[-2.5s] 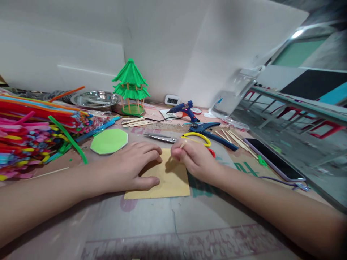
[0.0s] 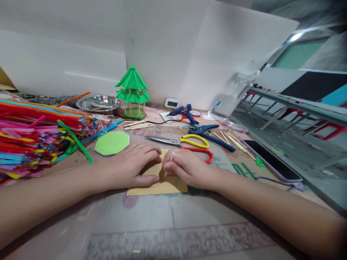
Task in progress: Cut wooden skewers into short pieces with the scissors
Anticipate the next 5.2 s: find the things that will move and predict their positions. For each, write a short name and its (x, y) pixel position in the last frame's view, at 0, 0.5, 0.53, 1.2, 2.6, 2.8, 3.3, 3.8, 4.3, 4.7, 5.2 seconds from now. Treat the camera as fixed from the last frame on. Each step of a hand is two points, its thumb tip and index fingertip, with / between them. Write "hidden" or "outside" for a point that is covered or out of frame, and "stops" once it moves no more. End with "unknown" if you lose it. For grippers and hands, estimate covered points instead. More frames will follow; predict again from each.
short wooden stick: (170, 162) (171, 151) (171, 151) (169, 152) (172, 163) (172, 157) (169, 168) (170, 163) (171, 155) (167, 158) (165, 156)
left hand: (157, 179)/(159, 166) (158, 161)/(159, 164) (158, 161)/(159, 165) (159, 160)/(156, 167) (154, 171)/(160, 162) (155, 173)/(159, 161) (155, 173)/(159, 161) (155, 174)/(159, 160) (155, 173)/(159, 157) (157, 159)/(157, 160) (156, 158)/(153, 163)
right hand: (164, 159)/(168, 169) (170, 151)/(172, 151) (170, 151)/(172, 152) (168, 152)/(171, 155) (173, 159)/(173, 163) (175, 158)/(173, 163) (171, 163)/(170, 168) (173, 159)/(170, 163) (173, 153)/(171, 157) (169, 155)/(167, 160) (169, 155)/(168, 157)

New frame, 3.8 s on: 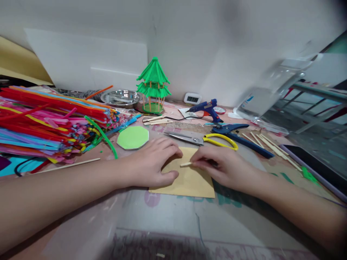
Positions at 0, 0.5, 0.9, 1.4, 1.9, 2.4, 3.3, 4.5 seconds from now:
yellow sandpaper sheet: (182, 173) (182, 172) (179, 172) (179, 172) (178, 172) (178, 172) (177, 171) (174, 176)
short wooden stick: (192, 163) (194, 155) (190, 158) (189, 156) (200, 144) (188, 167) (194, 155) (211, 142)
left hand: (176, 173)/(180, 159) (176, 172)/(180, 156) (179, 157)/(178, 158) (179, 157)/(174, 162) (171, 165)/(179, 159) (174, 170)/(180, 156) (179, 166)/(180, 157) (175, 170)/(178, 165)
right hand: (196, 159)/(193, 163) (197, 153)/(193, 157) (192, 155)/(189, 160) (193, 155)/(192, 157) (201, 144)/(198, 145) (193, 164)/(183, 165) (195, 153)/(189, 155) (205, 140)/(205, 148)

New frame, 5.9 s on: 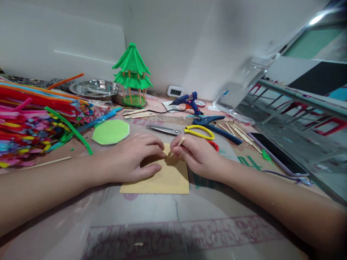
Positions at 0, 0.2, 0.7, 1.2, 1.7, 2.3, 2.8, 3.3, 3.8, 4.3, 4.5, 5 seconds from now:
yellow sandpaper sheet: (159, 170) (158, 169) (158, 171) (158, 171) (165, 166) (164, 167) (164, 166) (164, 165) (167, 162) stops
short wooden stick: (177, 147) (180, 137) (175, 139) (174, 140) (184, 132) (178, 151) (180, 137) (179, 144) (179, 139) (175, 140) (175, 141) (184, 135)
left hand: (159, 166)/(164, 159) (159, 165)/(164, 159) (162, 153)/(162, 152) (164, 154)/(160, 157) (157, 151)/(160, 149) (158, 165)/(161, 156) (157, 164)/(161, 155) (157, 164)/(161, 155) (156, 161)/(161, 153) (162, 155)/(160, 153) (161, 155)/(160, 153) (161, 154)/(161, 142)
right hand: (175, 142)/(174, 149) (176, 136)/(177, 142) (174, 140)/(176, 137) (173, 140)/(175, 140) (184, 124)/(182, 133) (173, 148)/(175, 155) (175, 139)/(177, 147) (175, 143)/(176, 151) (176, 134)/(177, 140) (174, 140)/(174, 139) (173, 141)/(174, 141) (182, 126)/(182, 136)

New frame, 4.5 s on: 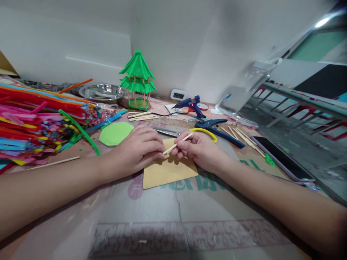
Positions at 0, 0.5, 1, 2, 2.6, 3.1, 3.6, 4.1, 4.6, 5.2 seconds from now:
yellow sandpaper sheet: (169, 165) (170, 164) (170, 163) (101, 93) stops
short wooden stick: (178, 144) (187, 138) (193, 130) (176, 147) (190, 133) (187, 132) (189, 131) (196, 133) (190, 129) (182, 128)
bundle of short wooden sticks: (143, 116) (143, 116) (143, 116) (143, 116) (148, 116) (147, 116) (146, 116) (146, 116) (174, 131) (168, 129)
left hand: (164, 157)/(163, 155) (164, 156)/(165, 145) (164, 165)/(169, 145) (91, 61)/(87, 57) (148, 116)/(146, 110) unknown
right hand: (177, 144)/(178, 144) (185, 129)/(185, 139) (192, 123)/(186, 133) (176, 149)/(178, 151) (191, 133)/(192, 136) (190, 133)/(189, 135) (191, 131)/(189, 134) (192, 130)/(193, 137) (184, 136)/(178, 128) (184, 159)/(173, 164)

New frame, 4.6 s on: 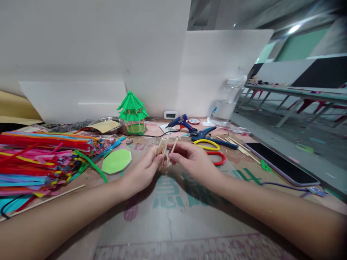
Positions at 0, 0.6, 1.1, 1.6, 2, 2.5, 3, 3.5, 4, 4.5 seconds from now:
bundle of short wooden sticks: (162, 151) (156, 150) (159, 149) (153, 151) (146, 146) (143, 146) (144, 146) (145, 147) (146, 147) (140, 145)
short wooden stick: hidden (151, 208) (132, 211) (162, 182) (180, 151) (162, 170) (175, 173) (173, 230) (181, 162) (169, 184)
left hand: (163, 154)/(165, 161) (163, 150)/(161, 157) (165, 152)/(166, 156) (160, 149)/(162, 152) (150, 145)/(153, 148) (147, 144)/(149, 145) (148, 144)/(150, 145) (149, 144)/(150, 146) (152, 144)/(152, 147) (145, 141)/(146, 143)
right hand: (168, 155)/(163, 149) (169, 176)/(159, 182) (152, 217)/(130, 210) (165, 179)/(161, 183) (176, 142)/(179, 154) (167, 174)/(178, 184) (180, 183)/(197, 201) (175, 220)/(187, 226) (183, 163)/(194, 181) (166, 175)/(179, 189)

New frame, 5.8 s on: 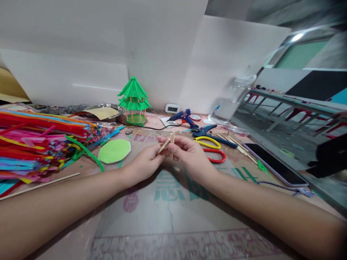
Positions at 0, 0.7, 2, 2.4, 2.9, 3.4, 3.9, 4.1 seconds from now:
bundle of short wooden sticks: (164, 147) (162, 146) (171, 154) (169, 152) (168, 150) (165, 153) stops
left hand: (173, 151)/(173, 158) (168, 140)/(167, 149) (170, 153)/(177, 136) (168, 149)/(171, 150) (173, 152)/(176, 147) (175, 152)/(176, 152) (171, 150)/(174, 152) (171, 149)/(174, 154)
right hand: (165, 144)/(161, 142) (165, 150)/(162, 152) (158, 162)/(157, 168) (162, 154)/(159, 159) (163, 153)/(162, 161) (161, 160)/(156, 164) (162, 155)/(166, 164) (161, 154)/(167, 163)

